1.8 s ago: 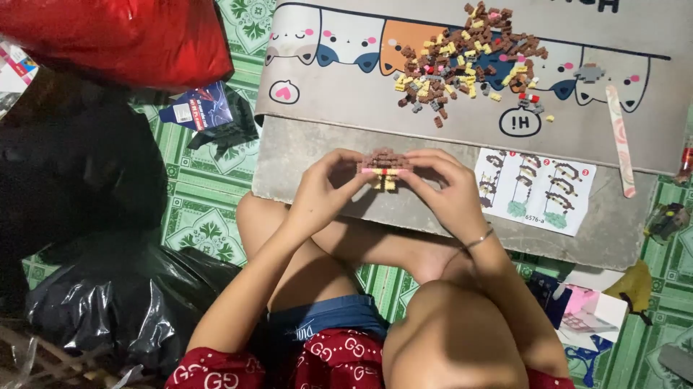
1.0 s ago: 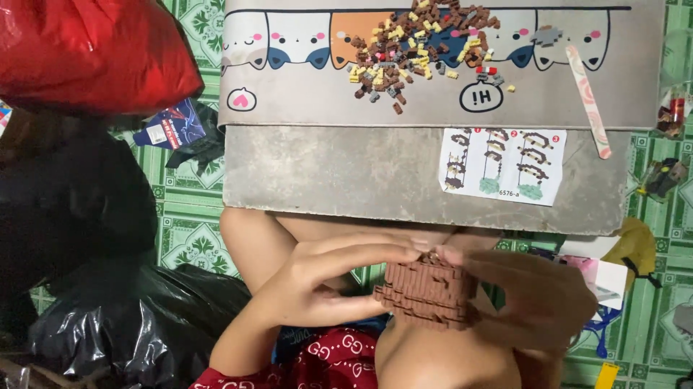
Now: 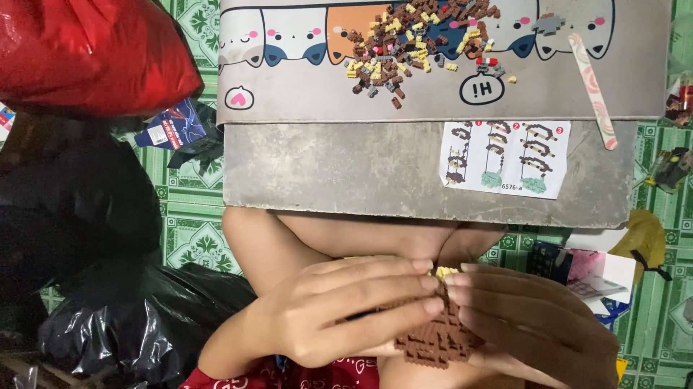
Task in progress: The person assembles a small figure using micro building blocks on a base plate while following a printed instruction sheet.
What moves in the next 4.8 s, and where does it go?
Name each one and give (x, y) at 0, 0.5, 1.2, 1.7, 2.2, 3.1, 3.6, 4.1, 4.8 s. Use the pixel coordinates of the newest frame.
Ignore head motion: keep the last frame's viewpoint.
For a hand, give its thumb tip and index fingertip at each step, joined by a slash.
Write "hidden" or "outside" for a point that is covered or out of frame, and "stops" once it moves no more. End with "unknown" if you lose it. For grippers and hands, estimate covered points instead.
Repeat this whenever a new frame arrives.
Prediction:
brown and yellow block figure: (437, 322) (438, 327) (437, 338) (436, 346) (429, 313) (451, 340) (453, 340) (442, 333) (469, 338)
left hand: (412, 340)/(432, 302) (421, 351)/(441, 313) (419, 351)/(438, 329) (414, 348)/(435, 330) (420, 343)/(420, 271) (434, 351)/(454, 329) (422, 347)/(435, 301) (417, 341)/(428, 291) (437, 372)/(442, 333)
right hand: (459, 362)/(460, 321) (463, 360)/(461, 334) (450, 368)/(451, 333) (444, 367)/(453, 342) (464, 367)/(469, 341) (461, 347)/(474, 334) (484, 351)/(481, 337) (475, 347)/(469, 301) (480, 322)/(482, 304)

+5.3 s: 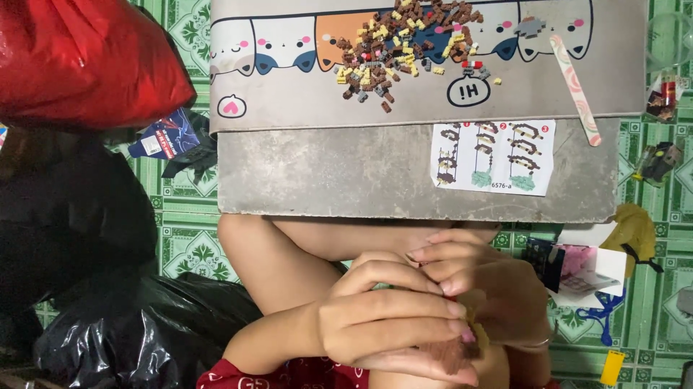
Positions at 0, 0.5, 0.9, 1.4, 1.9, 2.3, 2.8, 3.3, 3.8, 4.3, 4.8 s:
brown and yellow block figure: (460, 340) (468, 339) (483, 342) (492, 339) (467, 326) (379, 204) (304, 134) stops
small yellow brick: (497, 81) (497, 81) (497, 81) (497, 81) (497, 81) (497, 81) (497, 81) (497, 81) (497, 81) (515, 78) (494, 124)
left hand: (466, 364)/(460, 323) (455, 366)/(464, 315) (445, 345)/(445, 339) (443, 351)/(469, 369) (445, 328)/(439, 325) (348, 214)/(346, 193) (291, 157)/(289, 137) (347, 177)/(356, 156) (407, 162)/(419, 134) (434, 79)/(437, 64) (460, 179)/(465, 169)
right hand: (436, 329)/(440, 309) (440, 316)/(438, 315) (534, 368)/(493, 331) (510, 352)/(533, 361) (570, 307)/(570, 318) (522, 200)/(537, 177) (540, 181)/(551, 162) (520, 193)/(534, 164) (533, 155)/(546, 132) (511, 88)/(512, 80) (489, 186)/(489, 182)

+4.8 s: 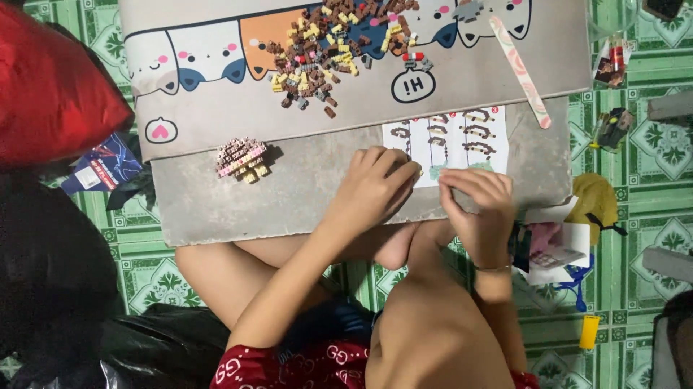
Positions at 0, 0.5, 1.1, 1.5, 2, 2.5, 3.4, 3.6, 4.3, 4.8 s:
small yellow brick: (433, 121) (419, 173) (417, 175) (415, 175) (413, 178) (413, 174) (421, 184) (424, 185) (414, 182) (404, 178)
left hand: (412, 177)/(415, 166) (413, 176)/(414, 170) (412, 177)/(413, 172) (413, 178)/(412, 173) (412, 180)/(412, 175) (297, 111)/(287, 99) (409, 185)/(410, 175) (406, 184)/(408, 174) (402, 185)/(405, 173) (393, 187)/(396, 169)
right hand: (443, 180)/(441, 177) (425, 175)/(425, 176) (429, 177)/(427, 178) (428, 178)/(426, 177) (424, 177)/(421, 173) (421, 176)/(421, 171) (425, 187)/(425, 180) (426, 188)/(427, 179) (419, 183)/(417, 175) (411, 180)/(408, 173)

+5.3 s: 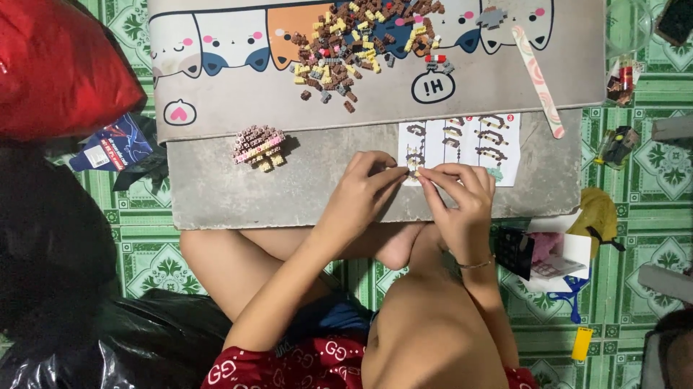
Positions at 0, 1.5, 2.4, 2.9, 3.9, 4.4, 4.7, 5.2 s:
small yellow brick: (417, 173) (406, 174) (410, 174) (408, 174) (403, 174) (405, 180) (415, 179) (432, 198)
left hand: (400, 180)/(405, 173) (400, 178)/(400, 173) (396, 178)/(398, 170) (394, 179)/(396, 169) (390, 177)/(392, 169) (392, 184)/(394, 177) (413, 190)/(414, 164) (430, 202)/(431, 195)
right hand: (421, 178)/(419, 170) (411, 177)/(409, 172) (431, 29)/(422, 16) (400, 49)/(376, 36) (340, 93)/(333, 84) (405, 112)/(410, 110) (477, 197)/(479, 194) (468, 195)/(463, 183)

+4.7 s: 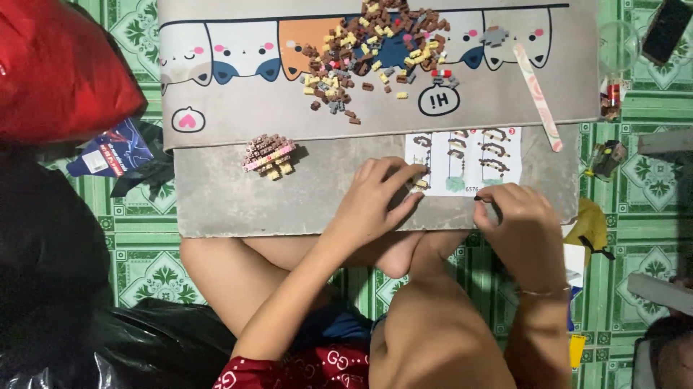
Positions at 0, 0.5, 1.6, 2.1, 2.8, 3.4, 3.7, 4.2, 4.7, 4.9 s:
small yellow brick: (421, 185) (438, 203) (438, 200) (437, 200) (435, 201) hidden hidden hidden hidden hidden
tiny black brick: (478, 198) (465, 195) (444, 200) stops
small yellow brick: (402, 95) (402, 95) (402, 95) (402, 95) (402, 95) (429, 101) (436, 140) (446, 199) stops
left hand: (419, 195)/(420, 170) (436, 207)/(437, 200) (426, 203)/(432, 201) stops
right hand: (479, 202)/(482, 199) (471, 200)/(466, 188) (448, 202)/(444, 195) (447, 204)/(444, 198) (458, 186)/(453, 181) (428, 113)/(429, 109) (453, 198)/(452, 193) stops

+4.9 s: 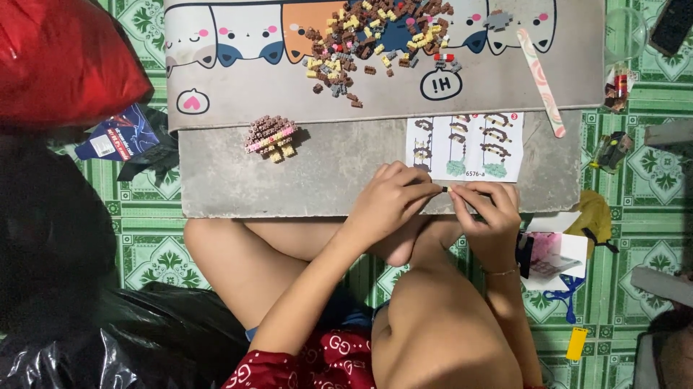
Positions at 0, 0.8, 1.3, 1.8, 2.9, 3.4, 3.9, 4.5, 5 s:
small yellow brick: hidden hidden hidden hidden (405, 174) (410, 185) (416, 184) (423, 194) (424, 195)
tiny black brick: (445, 189) (444, 190) (444, 189) (440, 195) (414, 173) (420, 187) (425, 184) (428, 195) (429, 196)
tiny yellow brick: hidden hidden hidden hidden hidden (392, 58) (413, 126) (436, 197) (435, 196)
left hand: (430, 195)/(436, 191) (430, 194)/(436, 191) (431, 195)/(436, 191) (432, 195)/(437, 188) (393, 185)/(393, 175) (391, 190)/(393, 180) (408, 192)/(407, 182) (418, 197)/(418, 191) (419, 198)/(418, 194)
right hand: (455, 191)/(454, 185) (453, 193)/(453, 188) (452, 193)/(449, 187) (443, 210)/(448, 199) (430, 156)/(430, 142) (391, 61)/(392, 59) (440, 197)/(438, 190) stops

